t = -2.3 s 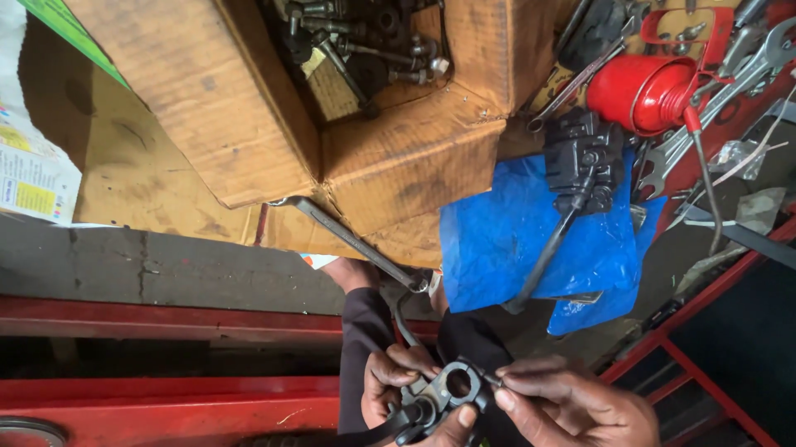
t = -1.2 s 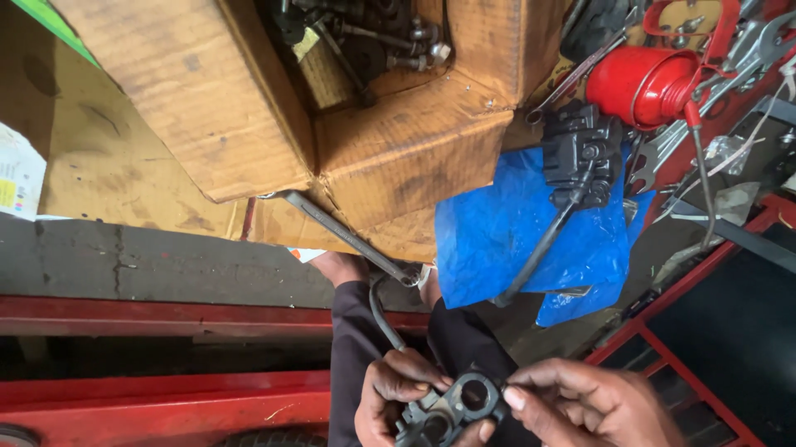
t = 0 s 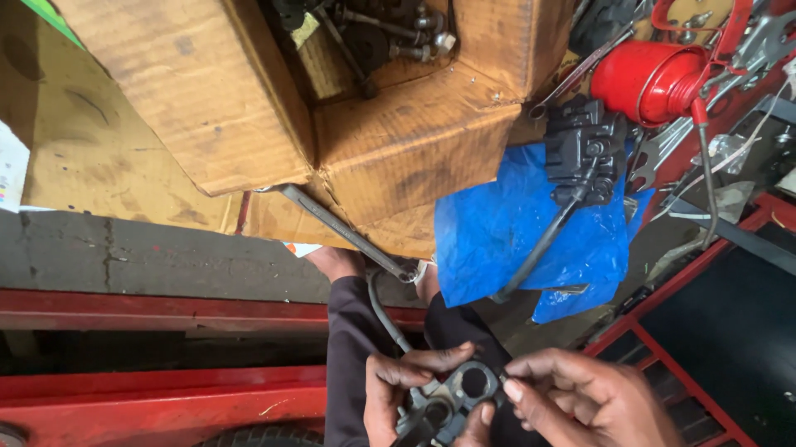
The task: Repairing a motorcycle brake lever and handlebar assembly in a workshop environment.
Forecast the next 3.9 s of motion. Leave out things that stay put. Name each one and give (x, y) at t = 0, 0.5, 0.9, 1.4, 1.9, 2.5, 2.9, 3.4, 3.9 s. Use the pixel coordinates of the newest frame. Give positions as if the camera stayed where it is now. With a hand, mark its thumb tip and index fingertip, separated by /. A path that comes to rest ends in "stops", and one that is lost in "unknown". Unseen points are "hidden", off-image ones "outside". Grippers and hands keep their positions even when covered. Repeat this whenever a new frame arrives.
black brake lever with master cylinder: (443, 405) (455, 425) (448, 427) (443, 429) (409, 413) (357, 403) (365, 395) (372, 393) (381, 376)
small black clamp piece: hidden hidden hidden hidden hidden hidden hidden (486, 220) (604, 294)
left hand: (485, 392)/(422, 382) (483, 420)/(428, 400) (473, 412)/(418, 403) (457, 430)/(418, 407) (453, 390)/(413, 384) (386, 372)/(365, 371) (397, 366)/(375, 369) (408, 368)/(389, 370) (420, 355)/(396, 351)
right hand: (520, 395)/(517, 371) (533, 413)/(528, 395) (517, 398)/(508, 403) (517, 412)/(505, 419) (499, 393)/(498, 357) (446, 271)/(435, 240) (451, 222)/(462, 185) (474, 248)/(483, 200) (609, 325)/(572, 251)

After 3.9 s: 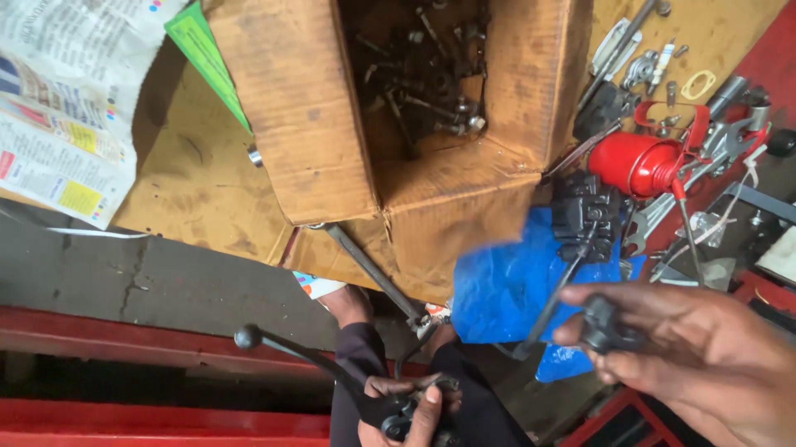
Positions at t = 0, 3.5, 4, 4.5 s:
open cardboard box of bolts: (410, 106) (440, 51) (441, 62) (427, 98)
right hand: (612, 352)/(577, 289) (416, 167)/(427, 110) (414, 166)/(410, 107) (484, 233)/(474, 204)

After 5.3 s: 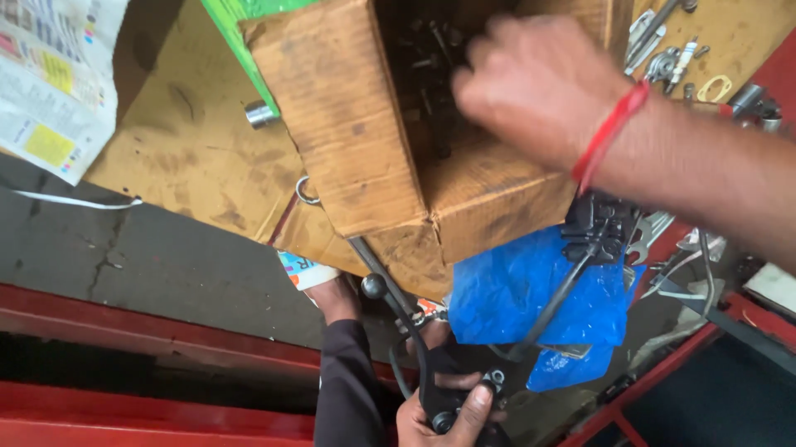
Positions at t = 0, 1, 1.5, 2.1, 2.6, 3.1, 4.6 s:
black brake lever with master cylinder: (444, 405) (452, 403) (446, 402) (445, 400) (445, 397) (454, 387) (456, 380)
open cardboard box of bolts: (442, 99) (444, 79) (424, 78) (416, 77) (392, 62) stops
left hand: (482, 389)/(480, 385) (483, 392)/(483, 384) (482, 390)/(483, 386) (481, 393)/(482, 378) (473, 390)/(470, 378) (478, 381)/(473, 371) (485, 374)/(480, 366)
right hand: (504, 89)/(502, 81) (491, 152)/(491, 97) (451, 188)/(453, 176) (511, 237)/(510, 200) (619, 249)/(618, 224) (595, 206)/(596, 186) outside

